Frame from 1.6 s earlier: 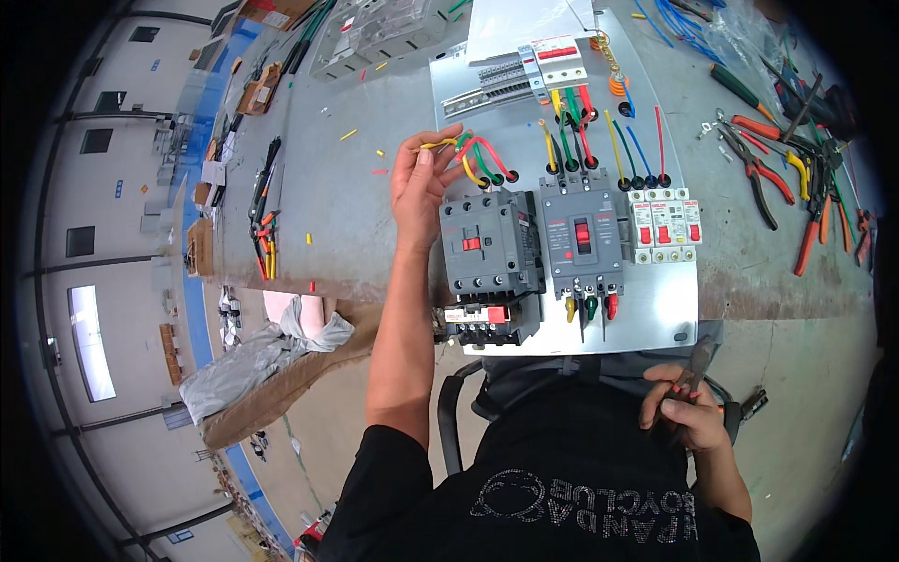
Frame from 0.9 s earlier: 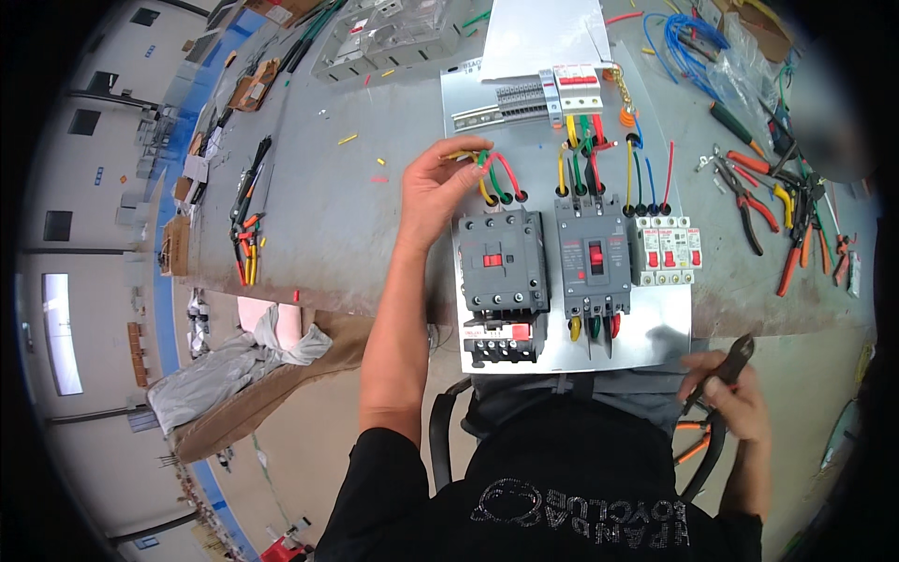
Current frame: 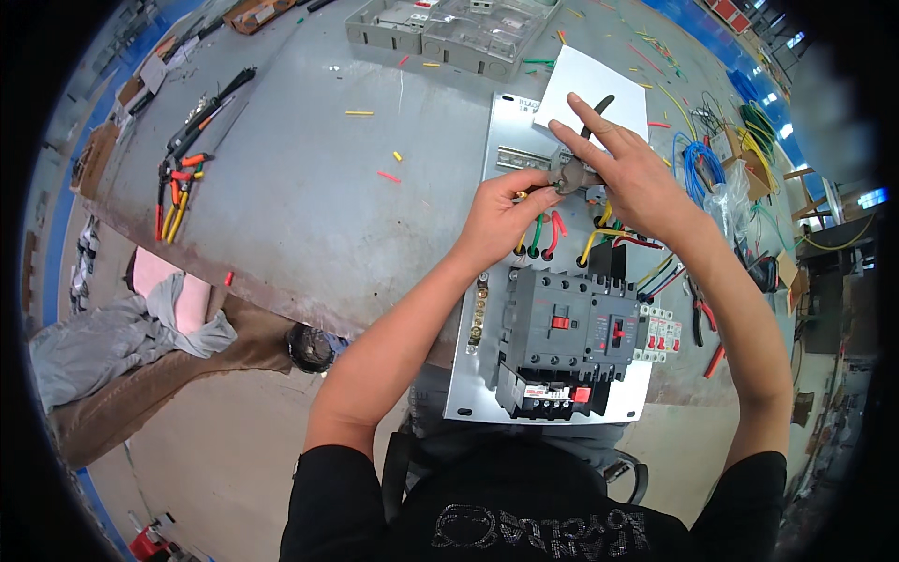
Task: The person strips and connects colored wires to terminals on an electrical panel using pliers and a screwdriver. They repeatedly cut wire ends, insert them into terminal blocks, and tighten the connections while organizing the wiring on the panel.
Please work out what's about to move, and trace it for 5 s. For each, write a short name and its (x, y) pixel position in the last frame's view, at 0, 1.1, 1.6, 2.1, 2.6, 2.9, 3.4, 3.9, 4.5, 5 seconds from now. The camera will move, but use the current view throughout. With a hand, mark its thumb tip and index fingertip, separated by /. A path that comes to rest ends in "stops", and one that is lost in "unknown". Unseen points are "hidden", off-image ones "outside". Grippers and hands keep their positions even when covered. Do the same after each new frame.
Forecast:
dark metal cable cutters: (577, 169) (577, 169) (579, 169) (585, 172) (582, 174) (578, 178) (557, 189) (584, 169) (579, 169) (587, 175)
thick green wire: (538, 230) (541, 230) (544, 230) (544, 233) (546, 225) (547, 221) (545, 233) (545, 227) (543, 234) (562, 179)
thick yellow wire: (521, 242) (532, 193) (537, 190) (539, 191) (537, 183) (533, 183) (540, 175) (536, 183) stops
right hand: (613, 180)/(554, 127) (604, 169)/(546, 141) (603, 168)/(546, 136) (604, 163)/(570, 139) (611, 194)/(592, 156) (602, 210)/(599, 165) (517, 232)/(594, 228) (617, 184)/(601, 154) (591, 178)/(573, 158) (596, 181)/(567, 155)

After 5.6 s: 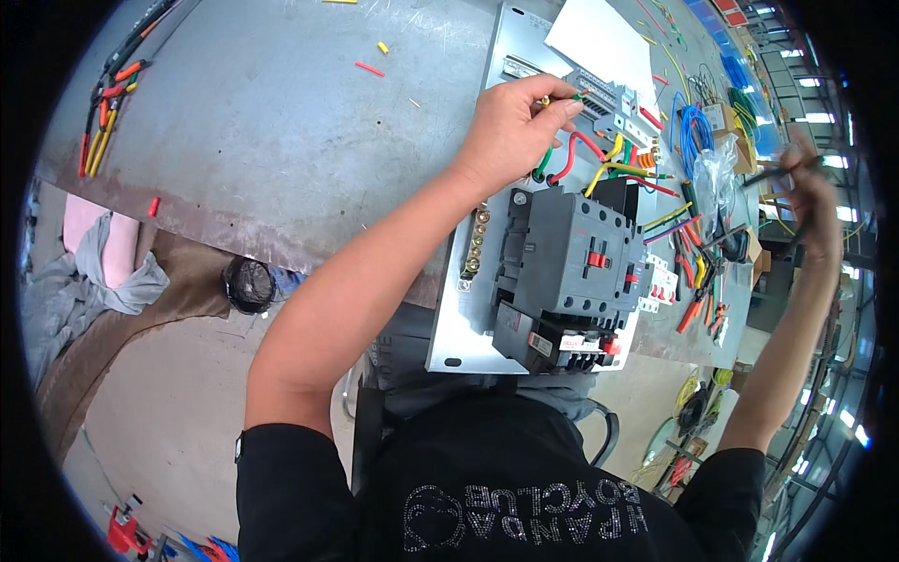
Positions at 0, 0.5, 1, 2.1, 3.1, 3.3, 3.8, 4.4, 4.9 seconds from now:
dark metal cable cutters: (798, 180) (709, 264) (754, 183) (611, 111) (619, 109) (618, 106) (620, 111) stops
thick green wire: (548, 152) (550, 129) (540, 146) (545, 156) (544, 161) (546, 164) (585, 117) (584, 116) (548, 161)
thick yellow wire: (541, 103) (537, 122) (530, 107) (540, 113) (550, 105) (558, 106) (566, 107) (562, 107) (556, 107)
left hand: (574, 105)/(576, 99) (561, 140)/(567, 117) (574, 127)/(577, 113) (586, 132)/(590, 123) (592, 131)/(599, 119) (594, 133)/(599, 123) (598, 135)/(600, 123) (594, 132)/(599, 121) (589, 125)/(593, 115)
right hand: (799, 169)/(788, 131) (688, 257)/(682, 237) (730, 204)/(735, 152) (635, 112)/(593, 79) (627, 97)/(603, 71) (626, 97)/(579, 65) (608, 100)/(582, 68) (619, 106)/(594, 71) (624, 131)/(623, 102)

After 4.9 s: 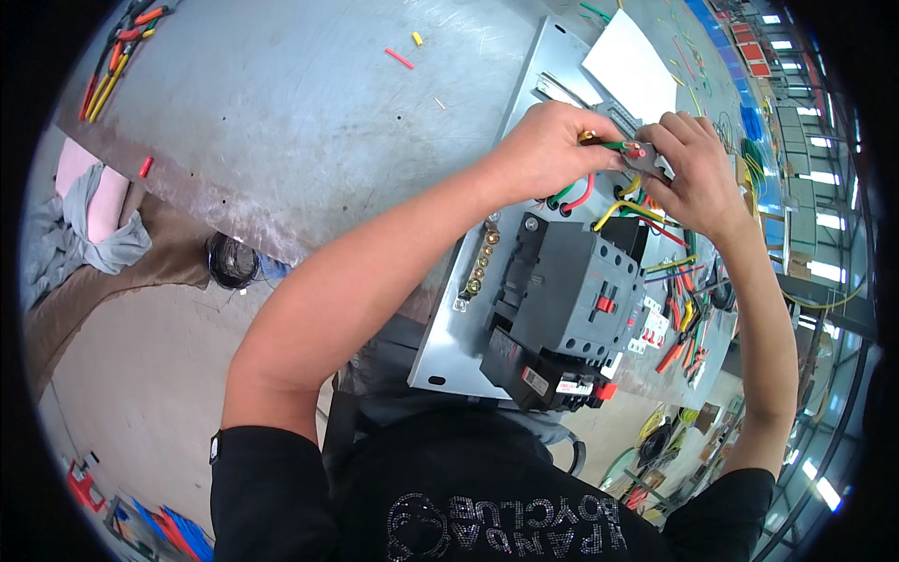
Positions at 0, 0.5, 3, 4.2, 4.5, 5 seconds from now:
dark metal cable cutters: (646, 160) (630, 150) (705, 217) (643, 149) (643, 149) (656, 139)
thick yellow wire: (586, 136) (579, 125) (562, 127) (571, 134) stops
left hand: (616, 162)/(620, 151) (609, 145)/(605, 137) (616, 144)/(619, 132) (619, 152)/(623, 145) stops
right hand: (647, 173)/(653, 145) (604, 165)/(649, 183) (693, 221)/(687, 208) (669, 167)/(650, 106) (662, 169)/(652, 115) (667, 151)/(674, 137)

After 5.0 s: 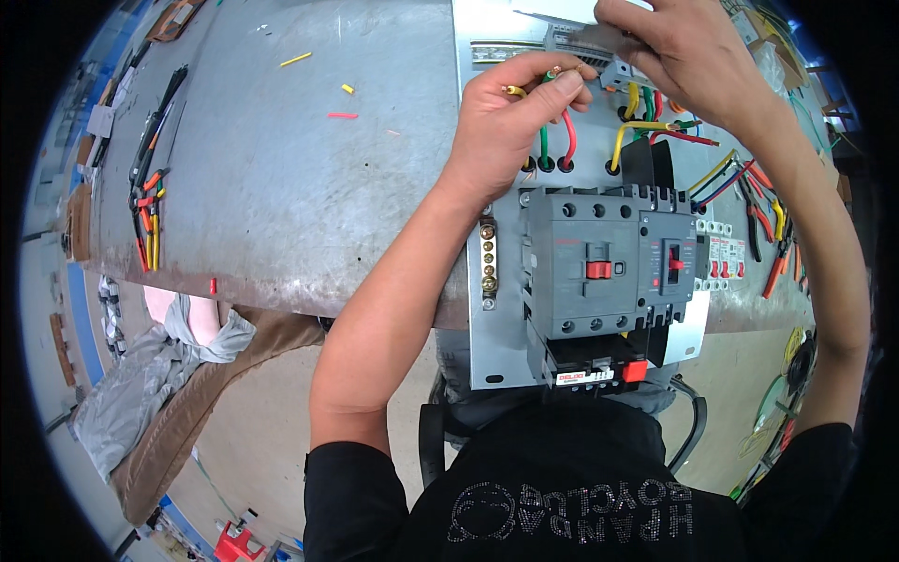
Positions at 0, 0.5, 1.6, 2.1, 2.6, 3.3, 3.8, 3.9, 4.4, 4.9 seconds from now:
dark metal cable cutters: (607, 38) (590, 46) (597, 59) (597, 59) (695, 3) (806, 193) (783, 199) (800, 178) (579, 18) (562, 40)
thick green wire: (545, 140) (543, 139) (543, 139) (542, 141) (542, 138) (536, 115) (536, 114) (541, 119) (544, 130) (545, 144)
thick yellow wire: (515, 91) (511, 90) (512, 91) (511, 91) (509, 90) (500, 81) (497, 80) (505, 82) (510, 85) (513, 86)
left hand: (574, 79)/(586, 70) (571, 76)/(582, 68) (568, 77)/(580, 68) (570, 79)/(582, 66) (571, 81)/(582, 67) (544, 64)/(548, 58) (545, 62)/(547, 57) (546, 65)/(550, 55) (552, 68)/(555, 44) (550, 71)/(562, 61)
right hand: (630, 44)/(622, 24) (614, 50)/(583, 16) (632, 70)/(585, 14) (628, 68)/(613, 44) outside/(658, 6) (805, 176)/(780, 166) (767, 196)/(753, 189) (781, 173)/(766, 155) (633, 29)/outside (616, 50)/outside

